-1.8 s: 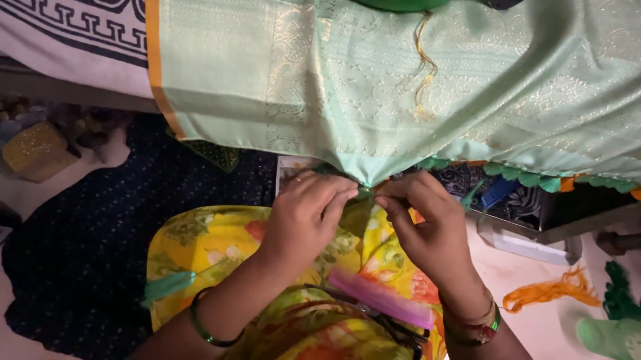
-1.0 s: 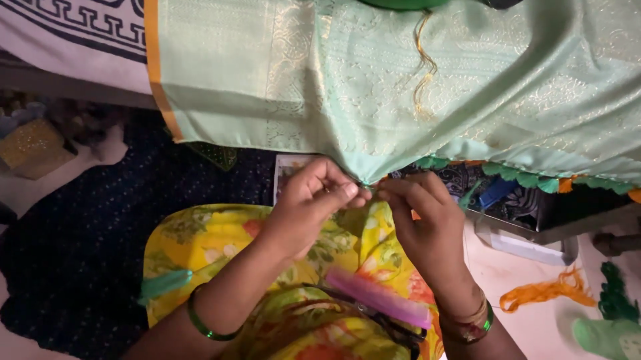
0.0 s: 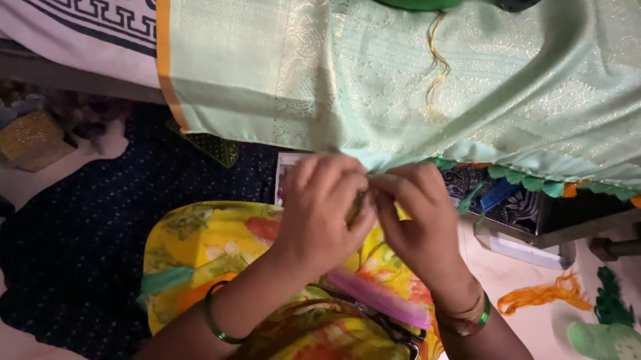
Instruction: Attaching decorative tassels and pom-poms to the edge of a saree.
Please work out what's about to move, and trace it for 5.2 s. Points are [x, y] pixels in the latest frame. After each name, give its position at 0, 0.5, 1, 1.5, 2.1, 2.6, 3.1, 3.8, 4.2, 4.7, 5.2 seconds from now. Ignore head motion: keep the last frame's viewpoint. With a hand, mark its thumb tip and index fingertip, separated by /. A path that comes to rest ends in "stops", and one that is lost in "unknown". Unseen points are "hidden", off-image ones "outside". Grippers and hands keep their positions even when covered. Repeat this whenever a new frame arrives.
mint green saree: [399, 82] [405, 89] [407, 88] [402, 89] [389, 102] [410, 118] [413, 91] [402, 84] [392, 85] [403, 78] [409, 71]
black-handled scissors: [384, 320] [384, 320] [384, 320] [384, 320] [384, 320] [379, 308] [426, 333] [425, 250] [446, 257] [450, 217] [420, 190]
mint green tassel: [356, 193] [345, 195] [353, 195] [382, 204] [372, 186] [400, 181] [385, 167] [369, 169] [358, 177] [364, 166] [366, 164]
left hand: [363, 194]/[361, 184] [377, 203]/[373, 195] [378, 200]/[372, 193] [363, 183]/[358, 183] [358, 203]/[356, 200] [372, 166]/[371, 166] [366, 171]/[360, 171] [354, 170]/[350, 169] [357, 153]/[356, 142] [364, 170]/[373, 176] [364, 174]/[373, 178]
right hand: [380, 194]/[375, 179] [389, 204]/[390, 195] [421, 192]/[421, 182] [403, 194]/[411, 193] [384, 234]/[383, 229] outside/[409, 327] outside/[444, 347] [449, 307]/[444, 301] [454, 309]/[472, 306] [458, 269]/[486, 242] [427, 242]/[458, 206]

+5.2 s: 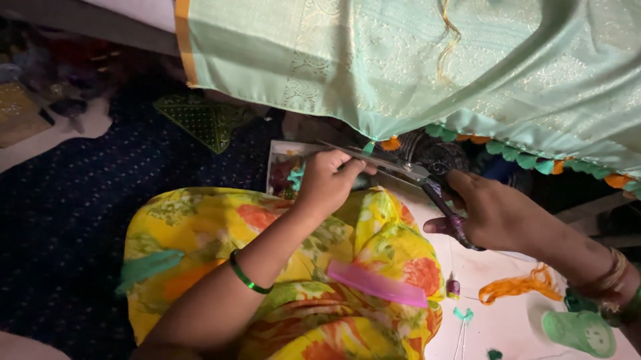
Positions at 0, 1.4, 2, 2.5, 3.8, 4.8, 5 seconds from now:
mint green saree: [411, 62] [389, 69] [388, 77] [387, 67] stops
black-handled scissors: [419, 175] [351, 309] stops
needle with mint thread: [460, 325] [460, 325] [460, 325] [460, 325] [427, 220] [444, 229] [429, 237]
left hand: [363, 162]/[371, 167] [321, 150]/[333, 149] [348, 139]/[360, 141] [329, 165]/[340, 162] [372, 156]/[372, 158] [385, 235]/[387, 227] [384, 167]/[371, 136]
right hand: [422, 228]/[452, 194] [553, 152]/[523, 132] [595, 195]/[583, 176] [348, 203]/[341, 200] [418, 239]/[414, 239] [433, 243]/[431, 244] [431, 257]/[430, 253]

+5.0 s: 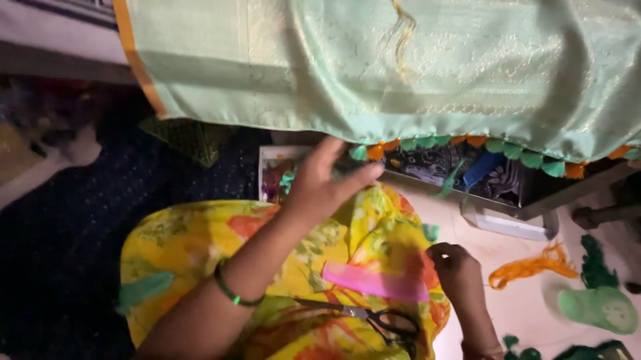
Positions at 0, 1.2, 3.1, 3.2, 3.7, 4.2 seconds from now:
mint green thread bundle: [144, 290] [144, 290] [235, 227] [228, 220] [144, 291] [176, 330]
needle with mint thread: [431, 236] [366, 258] [284, 274] [284, 274] [284, 274] hidden
needle with mint thread: hidden hidden hidden hidden [504, 311] [514, 245]
left hand: [374, 172]/[360, 139] [377, 263]/[380, 239] [219, 332]/[227, 322] [219, 332]/[227, 322] [183, 339]/[194, 322] [312, 270]/[310, 265]
right hand: [434, 255]/[433, 252] [388, 263]/[386, 258] [475, 280]/[481, 284] [477, 286]/[483, 295] [441, 270]/[444, 269] [517, 277]/[514, 267]

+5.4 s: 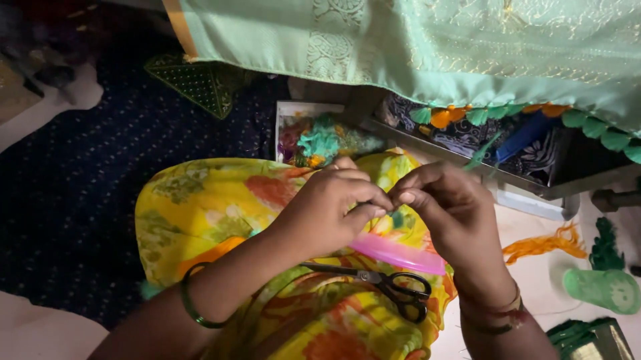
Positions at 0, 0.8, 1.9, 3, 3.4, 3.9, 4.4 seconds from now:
mint green saree: [431, 48] [438, 24] [434, 10] [437, 18] [428, 19] [401, 57] [401, 57]
needle with mint thread: [274, 247] [274, 247] [274, 247] [274, 247] [274, 247] [274, 247] [305, 234]
needle with mint thread: [395, 212] [389, 163] [391, 112] [421, 118] [413, 129] hidden hidden
left hand: [380, 213]/[386, 209] [386, 131]/[392, 128] [381, 112]/[388, 145] [391, 119]/[408, 136] [385, 124]/[393, 130] [256, 165]/[261, 152] [265, 247]/[265, 246]
right hand: [410, 193]/[412, 185] [403, 151]/[398, 149] [389, 134]/[383, 125] [464, 94]/[461, 99] [455, 119]/[458, 138] [483, 234]/[481, 237] [482, 240]/[487, 245]

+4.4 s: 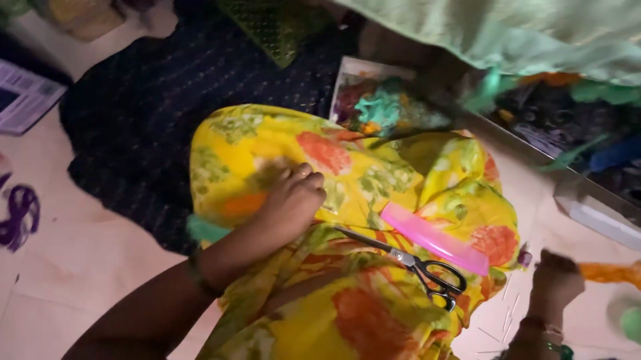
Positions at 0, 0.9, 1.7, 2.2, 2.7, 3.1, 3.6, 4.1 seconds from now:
mint green saree: [511, 30] [511, 30] [511, 30] [511, 30] [511, 30] [511, 30] outside outside
needle with mint thread: [343, 200] [432, 190] [455, 184] [453, 218] [442, 238] [473, 199] [456, 169] [463, 137]
left hand: [312, 206]/[313, 205] [416, 185]/[432, 183] [447, 180]/[445, 170] [429, 208]/[442, 212] [427, 234]/[430, 230] [419, 180]/[429, 150] [488, 82]/[489, 53] [466, 93]/[459, 105]
right hand: [543, 260]/[547, 266] [450, 172]/[450, 172] [480, 172]/[484, 166] [470, 187]/[464, 190] [451, 206]/[443, 217] [506, 186]/[507, 178] [477, 166]/[481, 162] [468, 125]/[467, 125]

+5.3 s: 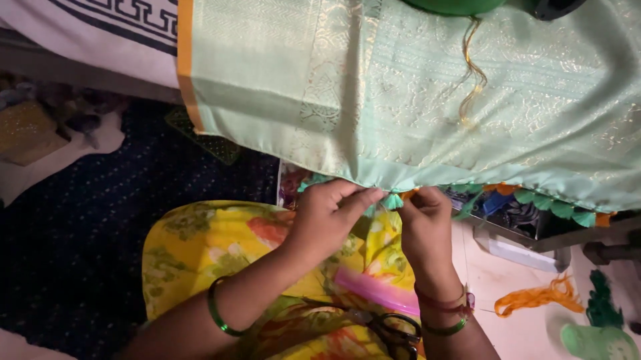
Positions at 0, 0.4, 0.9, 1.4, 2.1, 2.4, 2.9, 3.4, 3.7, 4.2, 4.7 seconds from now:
mint green saree: [421, 100] [419, 105] [419, 104] [419, 97] [424, 98] [426, 98] [427, 102] [423, 106] [422, 103] [420, 106] [409, 110]
needle with mint thread: hidden hidden hidden [388, 187] hidden hidden hidden [425, 213] [423, 204] [423, 228] [423, 243]
left hand: [379, 195]/[378, 196] [380, 204]/[383, 201] [381, 204]/[379, 203] [383, 206]/[382, 208] [390, 207]/[392, 204] [391, 214]/[391, 209] [390, 222]/[396, 212] [390, 222]/[390, 215] [391, 219]/[388, 216] [384, 221]/[389, 215] [356, 200]/[357, 195]
right hand: [400, 198]/[396, 197] [404, 212]/[398, 203] [398, 201]/[395, 192] [408, 217]/[404, 213] [421, 188]/[433, 193] [430, 190]/[435, 193] [427, 230]/[439, 230] [463, 189]/[465, 196] [468, 197]/[474, 194] [453, 232]/[458, 237] [448, 247]/[453, 242]

